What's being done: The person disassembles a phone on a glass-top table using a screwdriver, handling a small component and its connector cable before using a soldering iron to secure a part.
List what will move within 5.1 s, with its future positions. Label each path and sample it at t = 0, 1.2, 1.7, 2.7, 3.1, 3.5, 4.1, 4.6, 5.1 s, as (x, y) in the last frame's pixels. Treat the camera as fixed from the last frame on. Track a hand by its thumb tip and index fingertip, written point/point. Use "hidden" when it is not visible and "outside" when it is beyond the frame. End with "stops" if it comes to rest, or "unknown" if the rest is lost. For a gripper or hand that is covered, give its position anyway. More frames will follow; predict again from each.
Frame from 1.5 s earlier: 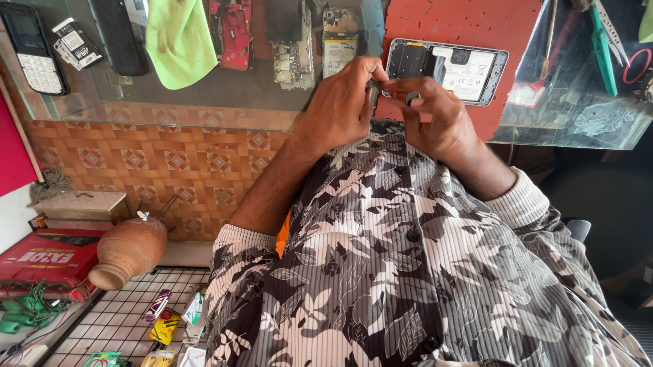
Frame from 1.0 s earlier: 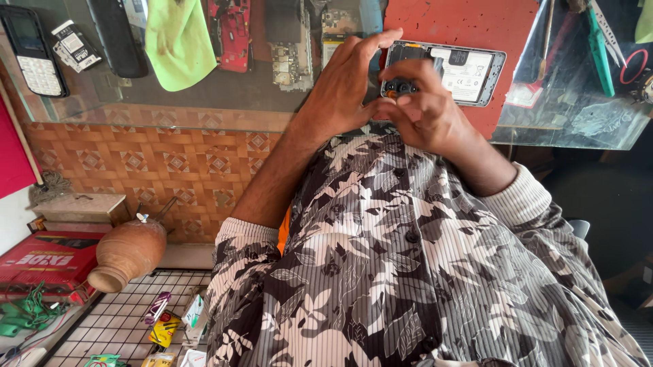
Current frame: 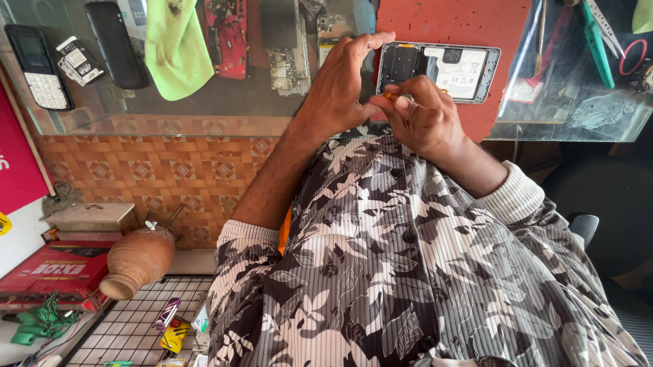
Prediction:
orange precision screwdriver: (393, 98) (455, 61) (480, 80) (460, 95) (469, 86) (480, 77) (480, 63) (499, 36) (474, 35)
opened smartphone with white battery: (439, 72) (449, 68) (470, 60) (465, 63) stops
left hand: (394, 107)/(381, 37) (402, 101)/(396, 30) (419, 99)/(418, 21) outside outside (417, 26)/(414, 13) (388, 66)/(379, 51) (395, 69)/(390, 57) (395, 68)/(390, 56)
right hand: (377, 102)/(406, 91) (438, 67)/(484, 55) (467, 86)/(512, 81) (448, 98)/(486, 94) (456, 94)/(495, 85) (469, 83)/(511, 79) (452, 69)/(503, 65) (477, 43)/(531, 34) (466, 41)/(501, 35)

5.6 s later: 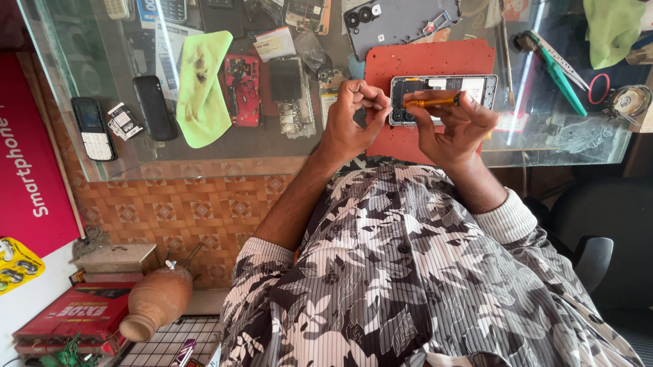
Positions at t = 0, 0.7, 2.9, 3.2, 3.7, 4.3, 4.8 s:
orange precision screwdriver: (433, 102) (407, 101) (401, 101) (462, 89) (453, 125) (430, 126) (422, 119)
right hand: (415, 104)/(460, 96) (408, 107)/(423, 96) (396, 100)/(416, 89) (440, 93)/(497, 87) (435, 124)/(488, 128) (421, 126)/(451, 125) (419, 125)/(436, 117)

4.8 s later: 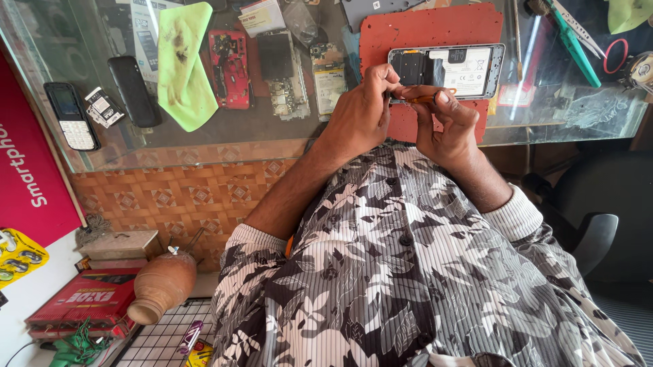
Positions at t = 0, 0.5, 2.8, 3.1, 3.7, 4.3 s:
orange precision screwdriver: (423, 99) (406, 103) (413, 101) (443, 76) (470, 88) (458, 86)
left hand: (389, 99)/(388, 73) (369, 71)/(375, 52) outside/(406, 11) (399, 41)/(393, 27) (427, 83)/(412, 52) (424, 82)/(410, 48)
right hand: (419, 105)/(438, 96) (409, 109)/(412, 105) (412, 101)/(423, 97) (426, 80)/(478, 62) (451, 89)/(510, 91) (442, 89)/(487, 87)

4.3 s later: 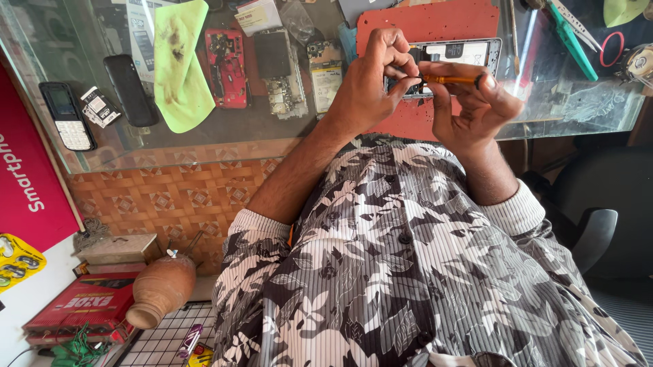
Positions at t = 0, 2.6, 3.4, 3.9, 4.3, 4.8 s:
orange precision screwdriver: (451, 80) (419, 41) (412, 39) (525, 27) (507, 65) (518, 102)
opened smartphone with white battery: (442, 67) (442, 67) (442, 67) (442, 67) (434, 70) (420, 76)
right hand: (436, 83)/(480, 79) (399, 45)/(434, 31) (409, 44)/(424, 31) (492, 33)/(563, 17) (476, 74)/(537, 54) (492, 98)/(573, 112)

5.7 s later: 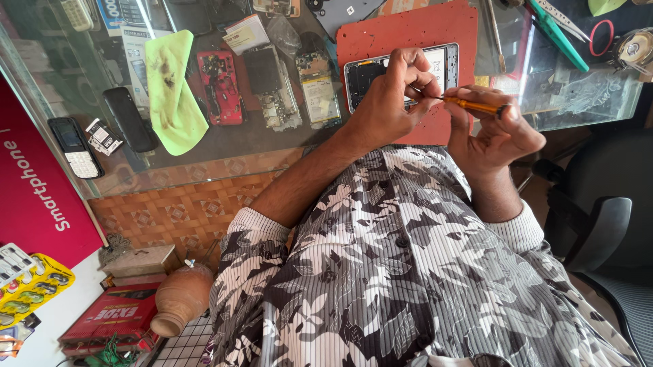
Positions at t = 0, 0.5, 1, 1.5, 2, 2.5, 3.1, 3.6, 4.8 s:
orange precision screwdriver: (472, 105) (484, 101) (487, 75) (482, 49) (484, 41) (480, 44) (486, 41) (473, 44) (471, 68)
left hand: (436, 97)/(424, 64) (440, 91)/(428, 57) (452, 77)/(437, 41) (432, 56)/(452, 19) (398, 22)/(407, 2) outside outside (436, 58)/(430, 44) (445, 73)/(438, 35)
right hand: (449, 101)/(502, 113) (459, 98)/(516, 111) (473, 80)/(515, 75) (470, 56)/(505, 45) (470, 37)/(510, 33) (467, 50)/(500, 37) (469, 36)/(510, 30) (465, 57)/(508, 40) (461, 73)/(494, 66)

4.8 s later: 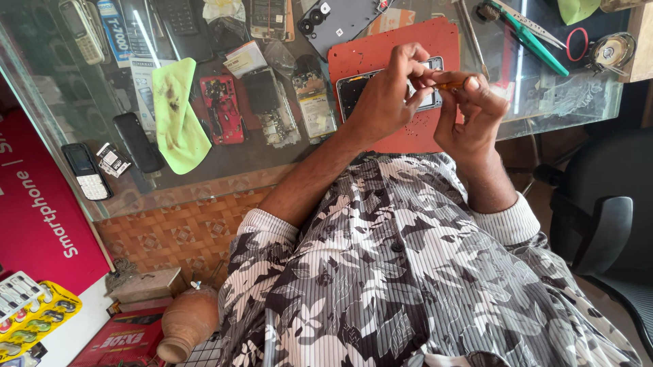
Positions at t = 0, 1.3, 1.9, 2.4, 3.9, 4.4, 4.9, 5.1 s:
orange precision screwdriver: (450, 86) (458, 70) (461, 74) (455, 75) (514, 96) (498, 120) (482, 133) (480, 131)
left hand: (430, 90)/(420, 56) (424, 125)/(432, 88) (417, 110)/(440, 86) (416, 109)/(435, 87) (372, 22)/(362, 33) (412, 111)/(400, 99) (425, 126)/(405, 107) (426, 125)/(405, 106)
right hand: (443, 90)/(469, 83) (447, 82)/(508, 72) (449, 81)/(482, 72) (443, 80)/(498, 78) (489, 94)/(549, 94) (471, 119)/(536, 125) (457, 131)/(516, 144) (456, 131)/(516, 141)

